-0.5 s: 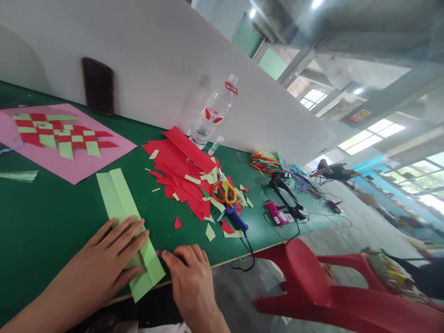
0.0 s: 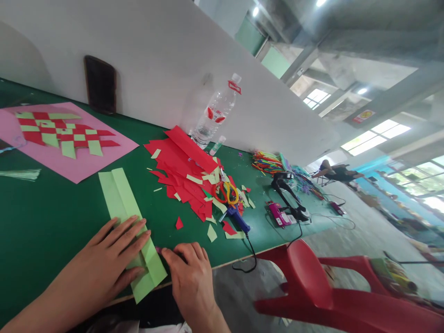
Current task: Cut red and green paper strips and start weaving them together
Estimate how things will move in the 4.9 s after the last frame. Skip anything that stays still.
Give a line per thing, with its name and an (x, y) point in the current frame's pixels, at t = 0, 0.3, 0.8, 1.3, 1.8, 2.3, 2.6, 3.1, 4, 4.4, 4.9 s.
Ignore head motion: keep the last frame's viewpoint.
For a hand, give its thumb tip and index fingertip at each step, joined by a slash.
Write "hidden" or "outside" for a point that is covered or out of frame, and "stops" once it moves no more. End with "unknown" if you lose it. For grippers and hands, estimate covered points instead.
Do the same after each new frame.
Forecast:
light green paper sheet: (130, 227) (130, 227) (133, 233) (133, 234) (132, 234) (132, 234) (132, 234) (133, 233) (133, 244) stops
left hand: (141, 262)/(153, 236) (138, 260)/(151, 237) (145, 278)/(153, 235) (145, 298)/(159, 244) (147, 298)/(153, 234) (148, 297)/(150, 232) (147, 297)/(150, 233) (147, 297)/(151, 233) (139, 287)/(145, 238) stops

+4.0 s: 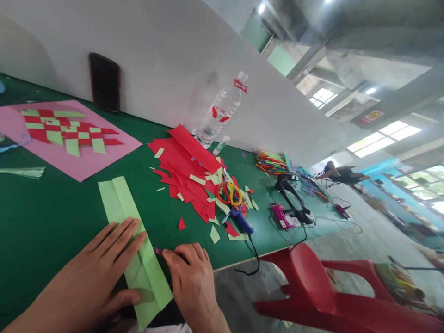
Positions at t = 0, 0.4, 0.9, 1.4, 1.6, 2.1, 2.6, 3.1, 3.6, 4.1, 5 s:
light green paper sheet: (135, 244) (134, 245) (136, 244) (135, 252) (136, 254) (135, 254) (135, 254) (135, 254) (134, 260) stops
pink craft knife: (160, 252) (158, 249) (157, 245) (156, 251) (157, 252) (155, 250) (154, 246) (154, 241) (155, 243) (153, 244) (148, 239)
left hand: (141, 288)/(147, 238) (140, 291)/(148, 237) (142, 289)/(148, 236) (143, 284)/(145, 236) (143, 285)/(143, 236) (144, 286)/(144, 235) (143, 287)/(144, 235) (143, 286)/(145, 235) (141, 282)/(142, 235) (137, 274)/(140, 229) (137, 275)/(140, 230)
right hand: (171, 255)/(161, 252) (171, 254)/(160, 250) (168, 249)/(158, 246) (169, 252)/(157, 252) (167, 256)/(157, 253) (167, 254)/(156, 250) (165, 249)/(155, 245) (163, 245)/(155, 241) (166, 246)/(157, 242) (163, 248)/(154, 244) (158, 243)/(150, 238)

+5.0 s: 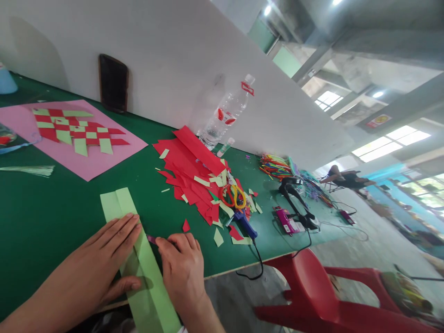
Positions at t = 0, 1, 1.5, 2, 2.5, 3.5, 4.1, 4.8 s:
pink craft knife: (153, 240) (153, 241) (152, 242) (155, 241) (151, 242) (149, 230) (145, 226) (144, 230)
left hand: (142, 277)/(145, 231) (138, 282)/(143, 238) (130, 276)/(136, 230) (130, 276)/(136, 230) (131, 278)/(137, 229) (132, 279)/(136, 230) (132, 281)/(136, 228) (129, 279)/(131, 226)
right hand: (163, 245)/(155, 240) (164, 245)/(156, 241) (160, 245)/(154, 242) (165, 243)/(156, 241) (161, 245)/(152, 242) (159, 234)/(151, 229) (154, 230)/(147, 225) (154, 233)/(146, 229)

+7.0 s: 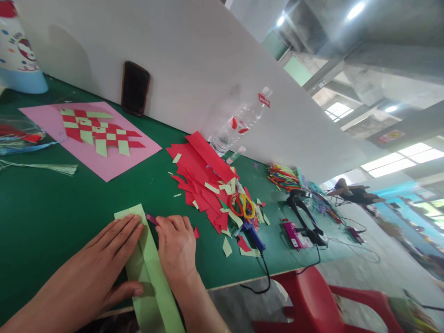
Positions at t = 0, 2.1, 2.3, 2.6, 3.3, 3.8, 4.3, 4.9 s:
light green paper sheet: (148, 267) (188, 138) (185, 144) (180, 155) stops
pink craft knife: (153, 220) (186, 218) stops
folded light green paper strip: hidden (219, 241) (218, 242) (210, 236) (175, 273) (163, 257) (143, 252) (122, 243)
left hand: (145, 287)/(147, 227) (179, 135)/(172, 128) unknown
right hand: (161, 225)/(155, 219) (220, 237)/(214, 234) (220, 234)/(214, 234) (210, 242)/(204, 230) (186, 269)/(165, 262) (161, 267)/(156, 248) (152, 289)/(149, 274) (161, 276)/(161, 283)

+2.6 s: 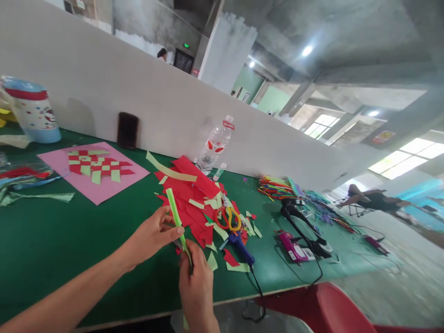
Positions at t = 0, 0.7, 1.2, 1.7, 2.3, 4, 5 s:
folded light green paper strip: (184, 244) (143, 277) (135, 265) (117, 260) (99, 254) (106, 283) (121, 276)
left hand: (185, 225)/(179, 214) (144, 236)/(145, 234) (138, 247)/(136, 236) (112, 224)/(111, 216) (75, 222)/(58, 209) (52, 280)/(70, 268) (131, 249)/(134, 252)
right hand: (186, 252)/(181, 241) (150, 268)/(140, 273) (133, 274)/(133, 261) (120, 293)/(125, 289) (136, 290)/(137, 298) (142, 309)/(147, 280) (119, 280)/(122, 302)

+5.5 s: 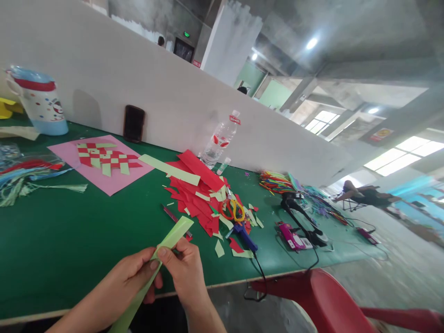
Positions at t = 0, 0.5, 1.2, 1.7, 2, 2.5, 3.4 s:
folded light green paper strip: (151, 272) (153, 270) (147, 274) (150, 273) (151, 282) (156, 281) (159, 282)
left hand: (168, 258)/(159, 280) (168, 258)/(158, 286) (154, 271)/(148, 298) (158, 273)/(141, 307) (164, 271)/(155, 294) (169, 263)/(158, 291) (174, 254)/(166, 280)
right hand: (156, 245)/(157, 256) (158, 248)/(156, 258) (197, 231)/(184, 229) (165, 246)/(152, 251) (165, 242)/(155, 253) (173, 237)/(164, 245) (174, 243)/(171, 251)

